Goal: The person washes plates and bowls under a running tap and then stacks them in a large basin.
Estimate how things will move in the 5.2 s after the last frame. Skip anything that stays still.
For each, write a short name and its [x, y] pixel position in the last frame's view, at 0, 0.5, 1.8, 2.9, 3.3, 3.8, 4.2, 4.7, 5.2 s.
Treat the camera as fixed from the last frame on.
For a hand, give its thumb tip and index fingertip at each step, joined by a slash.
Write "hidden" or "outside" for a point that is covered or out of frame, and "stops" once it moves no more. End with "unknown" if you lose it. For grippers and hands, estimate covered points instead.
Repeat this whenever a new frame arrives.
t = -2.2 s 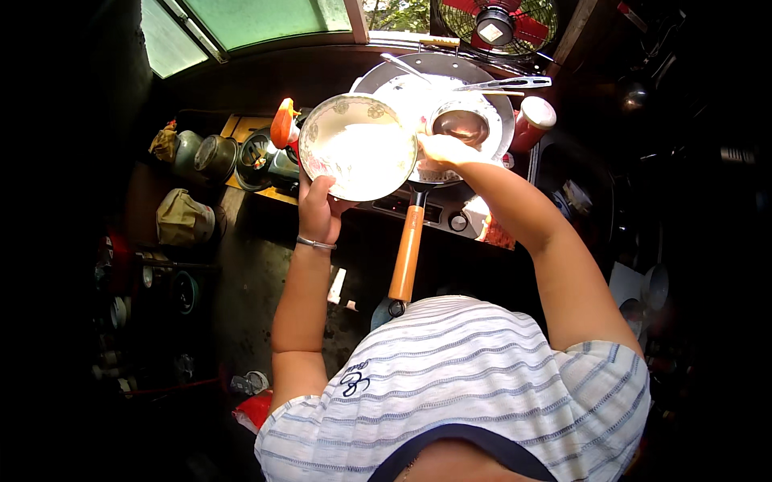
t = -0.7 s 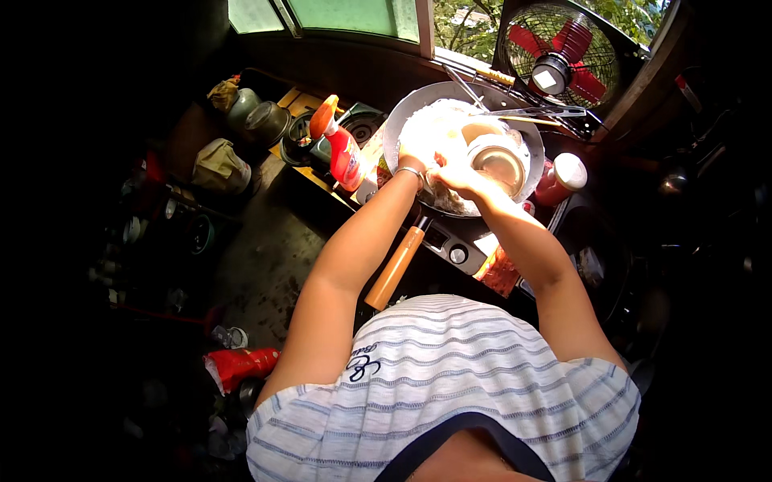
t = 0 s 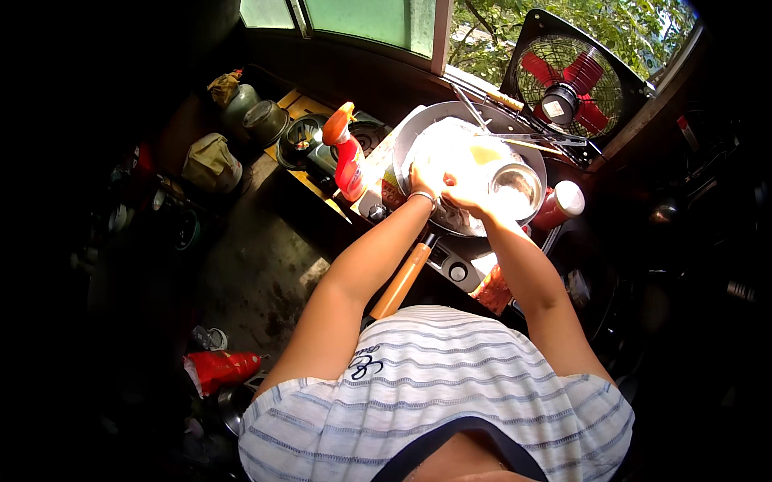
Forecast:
white floral-patterned dish: [444, 154] [441, 152] [437, 152] [436, 137] [429, 155] [433, 139] [455, 156] [457, 134] [396, 110]
wet dishcloth: [451, 183] hidden hidden [512, 155] [462, 110] [487, 156] [477, 116] [444, 148] [413, 178]
left hand: [440, 151]/[438, 152] [443, 152]/[434, 145] [447, 151]/[434, 142] [412, 108]/[431, 122] [466, 124]/[465, 136] [399, 119]/[415, 116] [455, 141]/[455, 141] [446, 148]/[427, 113] [379, 129]/[380, 115]
right hand: [448, 184]/[451, 166] [448, 168]/[446, 152] [443, 168]/[444, 155] [514, 150]/[510, 144] [467, 102]/[459, 92] [475, 157]/[477, 137] [479, 122]/[463, 123] [487, 137]/[486, 130] [432, 177]/[433, 167]

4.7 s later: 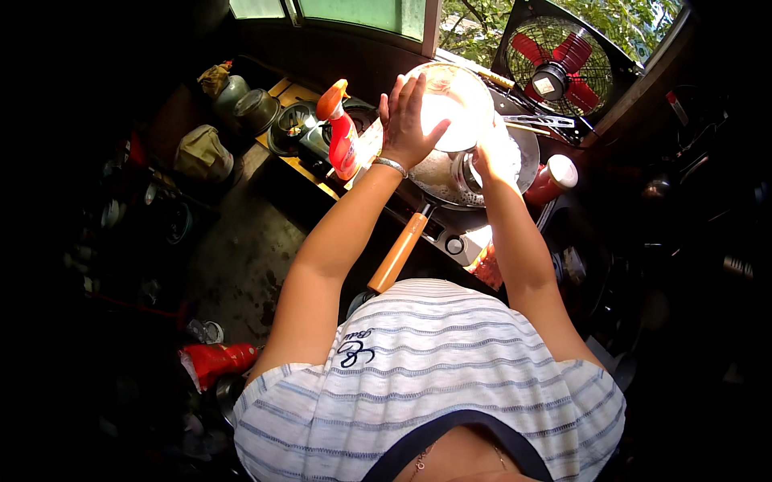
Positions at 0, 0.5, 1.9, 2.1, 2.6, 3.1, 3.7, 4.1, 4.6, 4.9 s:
white floral-patterned dish: [450, 108] [390, 87] [418, 118] [425, 113] [518, 146] [573, 237] [561, 234] hidden hidden hidden
small stainless steel bowl: [473, 172] [473, 172] [473, 172] [473, 172] [473, 172] [473, 172] [476, 165] [480, 152] [468, 153] [463, 153]
wet dishcloth: [436, 125] [407, 156] [405, 118] [433, 114] [464, 179] [464, 179] [464, 179] [467, 178] [476, 164] [480, 151]
left hand: [440, 121]/[421, 87] [374, 105]/[374, 93] [400, 133]/[405, 121] [403, 132]/[393, 99] [488, 142]/[507, 128] [436, 130]/[433, 103] [446, 158]/[441, 166] [468, 155]/[463, 149] [466, 167]/[459, 146] [474, 159]/[474, 154]
right hand: [478, 112]/[478, 106] [426, 153]/[427, 144] [405, 128]/[404, 111] [423, 119]/[422, 109] [541, 139]/[535, 117] [575, 262]/[572, 264] [561, 242]/[564, 250] [465, 177]/[467, 169] [470, 147]/[463, 128] [458, 158]/[456, 139]

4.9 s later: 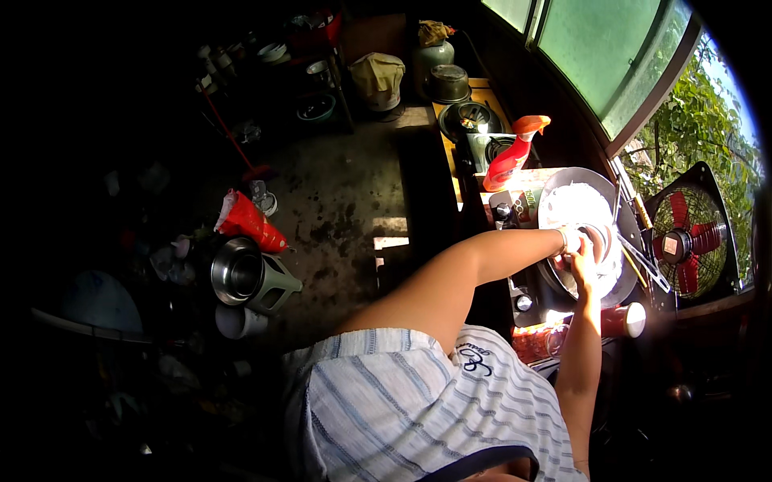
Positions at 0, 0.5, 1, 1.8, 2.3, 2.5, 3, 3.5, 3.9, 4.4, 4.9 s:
small stainless steel bowl: [587, 245] [594, 234] [597, 229] [599, 233] [616, 235] [623, 239] [612, 249] [624, 288] [581, 387] [584, 379] [584, 379]
wet dishcloth: [595, 257] [613, 245] [614, 228] [634, 240] [608, 278] [626, 271] [619, 273] [611, 276] [603, 279] [603, 279] [573, 274]
left hand: [588, 258]/[589, 256] [597, 204]/[597, 208] [598, 220]/[597, 211] [608, 257]/[608, 242] [603, 268]/[622, 250] [605, 240]/[609, 215] [596, 255]/[603, 226] [604, 286]/[622, 272] [575, 243]/[570, 232] [570, 221]/[571, 217] [575, 249]/[580, 239]
right hand: [576, 249]/[586, 233] [624, 234]/[614, 224] [610, 244]/[609, 226] [615, 254]/[624, 237] [620, 256]/[616, 251] [620, 255]/[623, 249] [602, 248]/[607, 233] [630, 286]/[628, 281] [584, 395]/[584, 395] [613, 356]/[617, 353] [567, 254]/[567, 251]

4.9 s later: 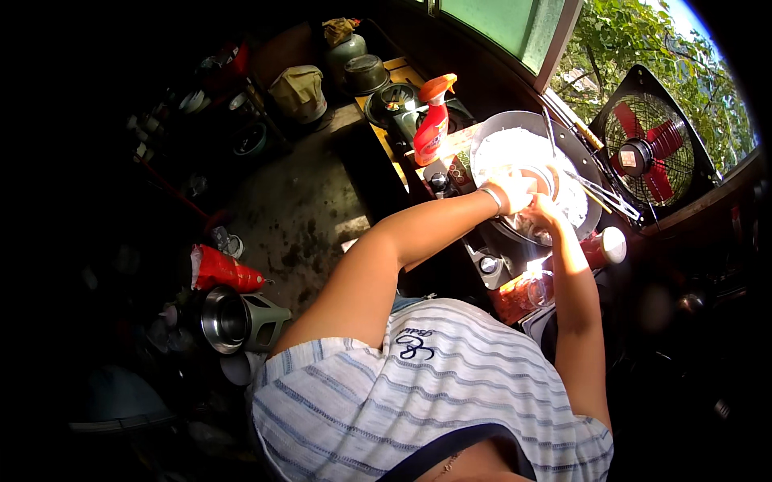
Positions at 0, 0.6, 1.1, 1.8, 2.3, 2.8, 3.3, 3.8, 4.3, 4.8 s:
small white bowl: [534, 184] [537, 184] [530, 167] [541, 176] [548, 195] [594, 239] [557, 353] [570, 354] stops
small white bowl: hidden hidden hidden hidden hidden hidden [528, 180] [510, 193] [515, 194] [534, 191]
wet dishcloth: [527, 221] [521, 208] [562, 187] [548, 200] [548, 210] [541, 212] [535, 213] [535, 213] [537, 204] [522, 214]
left hand: [525, 194]/[529, 182] [539, 185]/[536, 190] [519, 141]/[532, 142] [521, 158]/[534, 153] [532, 200]/[527, 194] [541, 212]/[560, 182] [506, 177]/[513, 161] [499, 175]/[512, 162] [517, 182]/[517, 186] [536, 207]/[546, 198]
right hand: [523, 201]/[522, 197] [518, 199]/[524, 186] [567, 179]/[567, 175] [567, 178]/[554, 167] [564, 181]/[559, 176] [585, 230]/[583, 222] [568, 358]/[573, 356] [581, 309]/[582, 307] [525, 199]/[525, 185] [519, 196]/[520, 184]

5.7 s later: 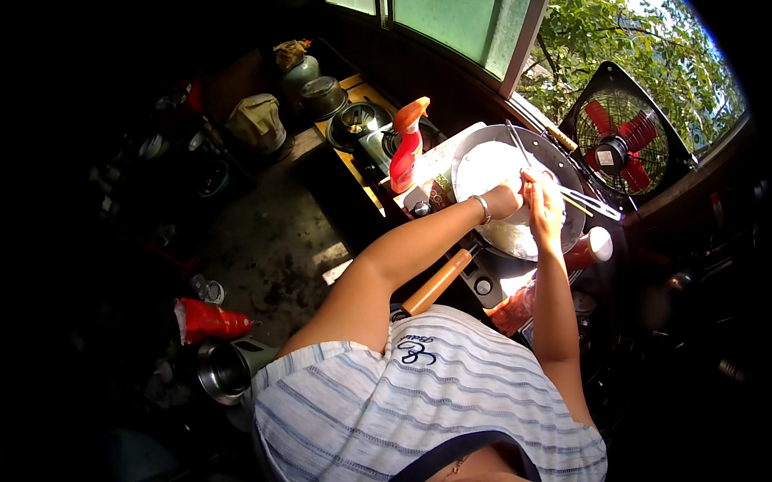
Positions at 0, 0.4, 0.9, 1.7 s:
small white bowl: [526, 193] [521, 187] [519, 196] [567, 236]
wet dishcloth: [538, 181] [525, 210] [531, 218] [532, 247]
left hand: [527, 191]/[533, 192] [517, 170]/[524, 163] [526, 216]/[526, 209] [528, 223]/[540, 191]
right hand: [536, 185]/[527, 174] [539, 201]/[538, 186] [540, 194]/[541, 185] [586, 239]/[584, 226]

